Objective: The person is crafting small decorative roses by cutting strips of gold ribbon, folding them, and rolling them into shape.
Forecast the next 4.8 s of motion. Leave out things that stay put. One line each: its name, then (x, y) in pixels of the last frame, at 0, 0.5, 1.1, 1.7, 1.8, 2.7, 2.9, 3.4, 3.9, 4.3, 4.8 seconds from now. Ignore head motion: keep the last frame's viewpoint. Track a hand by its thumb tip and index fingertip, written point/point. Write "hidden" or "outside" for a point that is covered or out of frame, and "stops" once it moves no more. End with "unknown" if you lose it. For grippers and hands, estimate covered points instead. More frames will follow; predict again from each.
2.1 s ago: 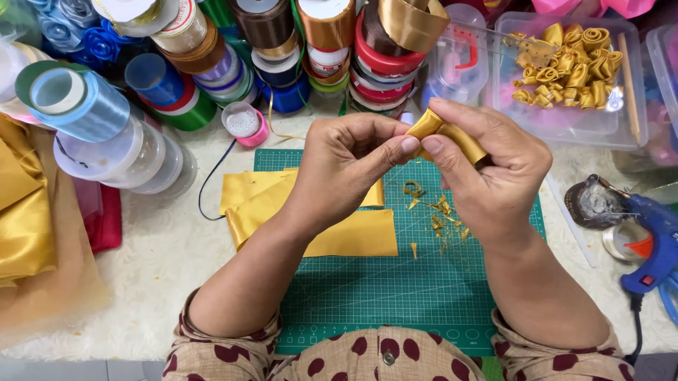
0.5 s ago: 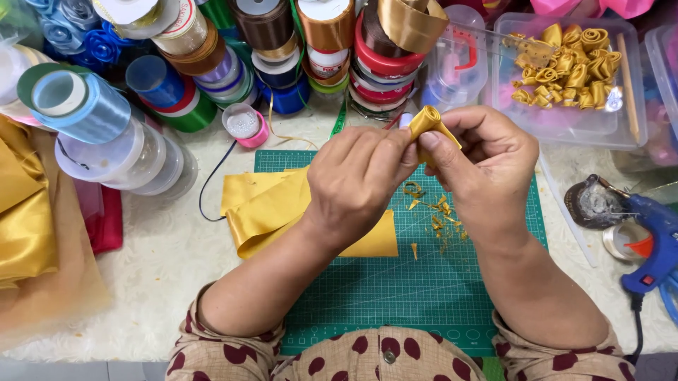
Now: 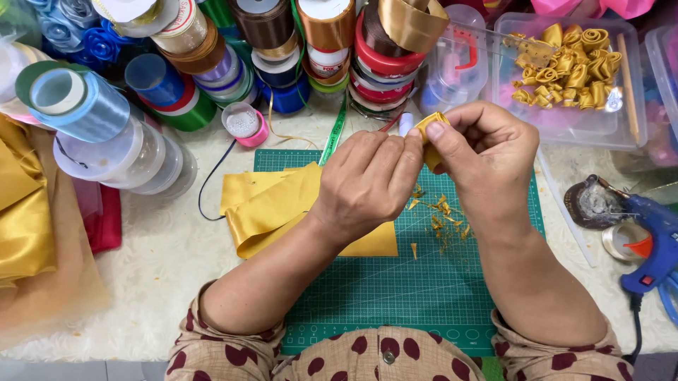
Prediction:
rolled gold ribbon rose: (430, 132) (431, 141) (433, 148) (437, 125) (437, 127) (433, 131) (431, 129) (433, 132) (436, 142) (439, 148) (440, 150)
left hand: (419, 134)/(414, 137) (426, 159)/(419, 137) (426, 163)/(424, 161) (421, 145)/(419, 150) (425, 150)/(421, 156) (426, 152)/(423, 156) (425, 152)/(422, 155) (427, 152)/(421, 158) (424, 159)/(419, 165) (429, 168)/(423, 174) (426, 172)/(424, 173)
right hand: (429, 122)/(434, 131) (437, 123)/(440, 132) (433, 134)/(439, 140) (457, 122)/(472, 127) (458, 124)/(476, 134) (444, 131)/(463, 124) (449, 131)/(470, 129) (438, 145)/(463, 139) (449, 150)/(475, 133) (438, 153)/(468, 113) (433, 155)/(447, 113)

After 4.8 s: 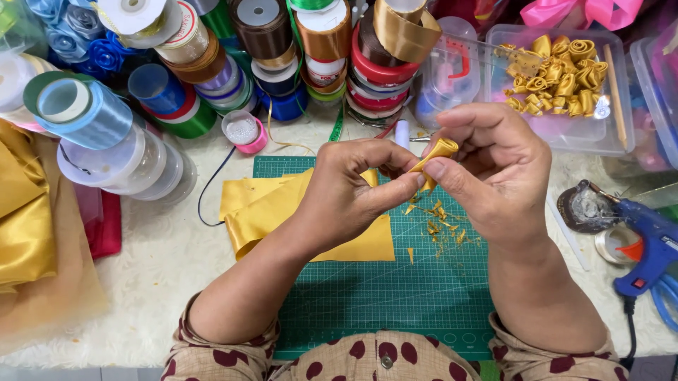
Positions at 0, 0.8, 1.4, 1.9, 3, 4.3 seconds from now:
rolled gold ribbon rose: (435, 156) (438, 153) (433, 155) (435, 168) (232, 85) (296, 84)
sewing needle with orange thread: hidden hidden hidden hidden (451, 71) (342, 72)
left hand: (423, 177)/(420, 177) (434, 186)/(425, 174) (422, 169)/(423, 162) (421, 167)/(428, 156) (240, 105)/(230, 93) (295, 100)/(300, 95)
right hand: (429, 161)/(443, 120) (425, 158)/(446, 119) (432, 157)/(450, 147) (422, 172)/(439, 157) (460, 61)/(462, 53) (355, 81)/(348, 68)

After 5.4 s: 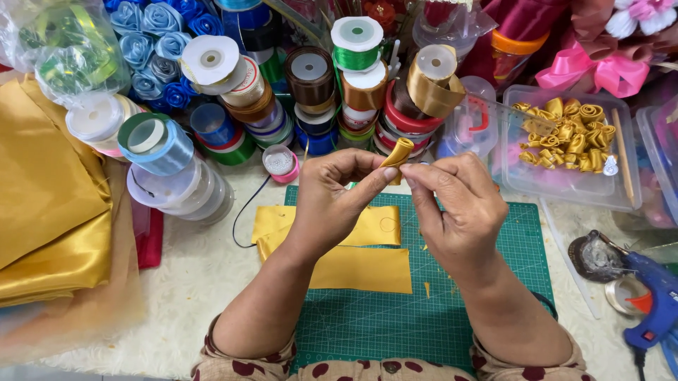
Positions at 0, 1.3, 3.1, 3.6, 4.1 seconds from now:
rolled gold ribbon rose: (398, 156) (403, 166) (312, 111) (304, 106) (311, 112)
left hand: (395, 171)/(394, 169) (395, 180)/(395, 176) (310, 124)/(309, 121) (303, 120)/(301, 119) (314, 125)/(311, 124)

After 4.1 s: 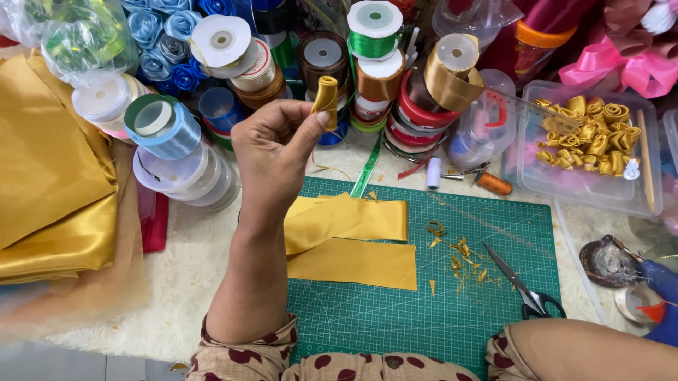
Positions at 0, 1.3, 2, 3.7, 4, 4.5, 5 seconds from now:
rolled gold ribbon rose: (326, 99) (412, 152) (423, 169) (340, 107) (404, 146) (410, 151) (416, 160)
sewing needle with orange thread: hidden (417, 166) (433, 177) hidden (409, 161) (412, 165) (418, 175)
left hand: (328, 113)/(325, 112) (407, 171)/(405, 168) (415, 187)/(412, 185) (337, 122)/(336, 121) (396, 161)/(395, 161) (403, 165)/(401, 165) (408, 176)/(404, 177)
right hand: (645, 280)/(638, 288) (427, 170)/(421, 162) (421, 184)/(443, 181) (661, 170)/(631, 160) (431, 176)/(424, 167) (424, 172)/(419, 162) (425, 173)/(425, 174)

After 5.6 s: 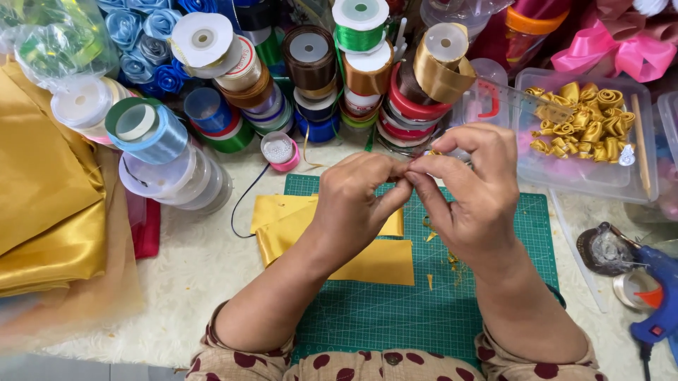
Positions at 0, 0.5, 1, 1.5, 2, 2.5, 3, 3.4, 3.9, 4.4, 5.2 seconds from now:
rolled gold ribbon rose: (429, 156) (356, 112) (311, 94) (397, 137) (403, 146) (415, 157) (420, 159) (416, 170) (415, 164) (420, 162) (418, 177)
left hand: (410, 177)/(405, 172) (347, 127)/(346, 126) (306, 109)/(308, 109) (389, 152)/(387, 146) (399, 159)/(399, 155) (411, 175)/(408, 169) (405, 168)/(408, 168) (404, 176)/(404, 171) (401, 168)/(402, 159) (403, 165)/(408, 166) (405, 176)/(407, 173)

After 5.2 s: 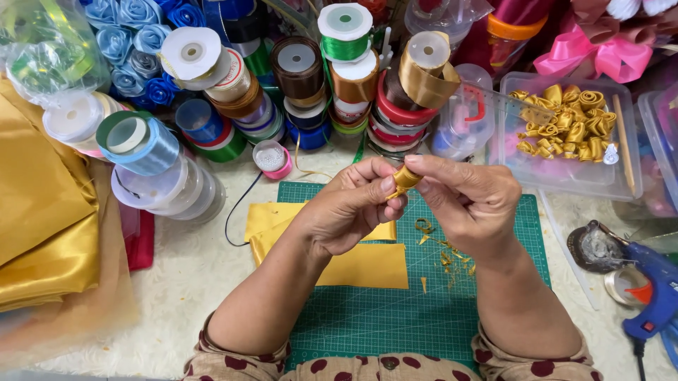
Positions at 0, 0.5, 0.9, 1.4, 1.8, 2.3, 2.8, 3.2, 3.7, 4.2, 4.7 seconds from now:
rolled gold ribbon rose: (405, 180) (415, 214) (398, 151) (391, 148) (402, 167) (398, 160) (392, 149) (390, 150) (401, 184) (394, 145) (402, 156)
left hand: (393, 179)/(395, 177) (400, 207)/(401, 200) (386, 155)/(382, 150) (375, 152)/(371, 151) (384, 167)/(382, 163) (385, 165)/(384, 162) (375, 154)/(368, 152) (375, 152)/(368, 153) (387, 178)/(381, 171) (379, 151)/(374, 153) (388, 162)/(384, 161)
right hand: (418, 180)/(420, 148) (421, 162)/(412, 165) (397, 166)/(394, 165) (400, 168)/(387, 164) (402, 162)/(393, 165) (403, 165)/(396, 168) (398, 160)/(387, 157) (403, 161)/(387, 166) (409, 162)/(395, 161) (396, 162)/(388, 156) (396, 165)/(389, 147)

